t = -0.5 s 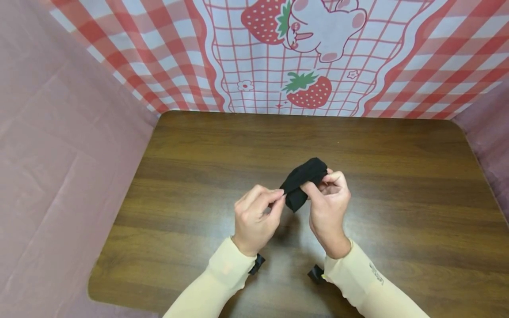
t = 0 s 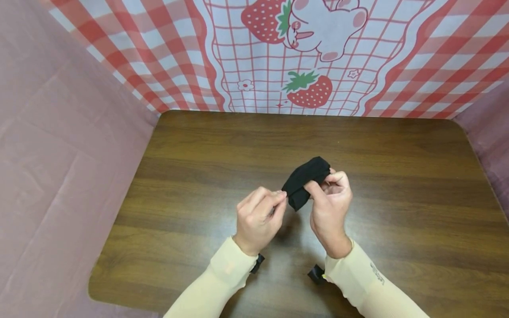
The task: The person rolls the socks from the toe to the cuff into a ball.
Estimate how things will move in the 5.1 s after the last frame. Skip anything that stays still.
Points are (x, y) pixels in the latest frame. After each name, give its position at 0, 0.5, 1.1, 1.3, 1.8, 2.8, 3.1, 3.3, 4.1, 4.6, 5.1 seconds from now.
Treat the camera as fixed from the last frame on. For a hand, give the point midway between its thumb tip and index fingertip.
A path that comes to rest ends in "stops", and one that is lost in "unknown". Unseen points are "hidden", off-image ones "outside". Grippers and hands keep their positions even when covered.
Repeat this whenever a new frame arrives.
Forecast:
black rolled socks: (305, 180) (306, 179) (306, 179) (305, 178) (297, 180) (297, 182) (296, 180) (298, 185) (290, 186) (283, 197) (278, 194)
left hand: (289, 194) (297, 202) (300, 210) (300, 209) (292, 208) (284, 208) (275, 200) (287, 215) (275, 189) (281, 194) (282, 190)
right hand: (318, 182) (319, 179) (318, 178) (319, 177) (311, 175) (312, 171) (313, 173) (315, 171) (296, 175) (294, 186) (294, 188)

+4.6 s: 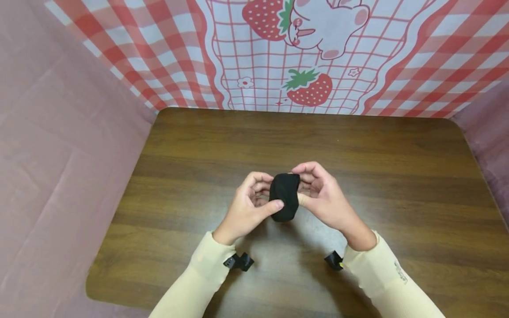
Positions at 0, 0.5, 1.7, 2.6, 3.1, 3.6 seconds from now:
black rolled socks: (284, 195) (278, 193) (281, 190) (288, 182) stops
left hand: (282, 192) (283, 189) (275, 186) (275, 194) (274, 201) (278, 206)
right hand: (295, 184) (295, 186) (293, 176) (298, 173) stops

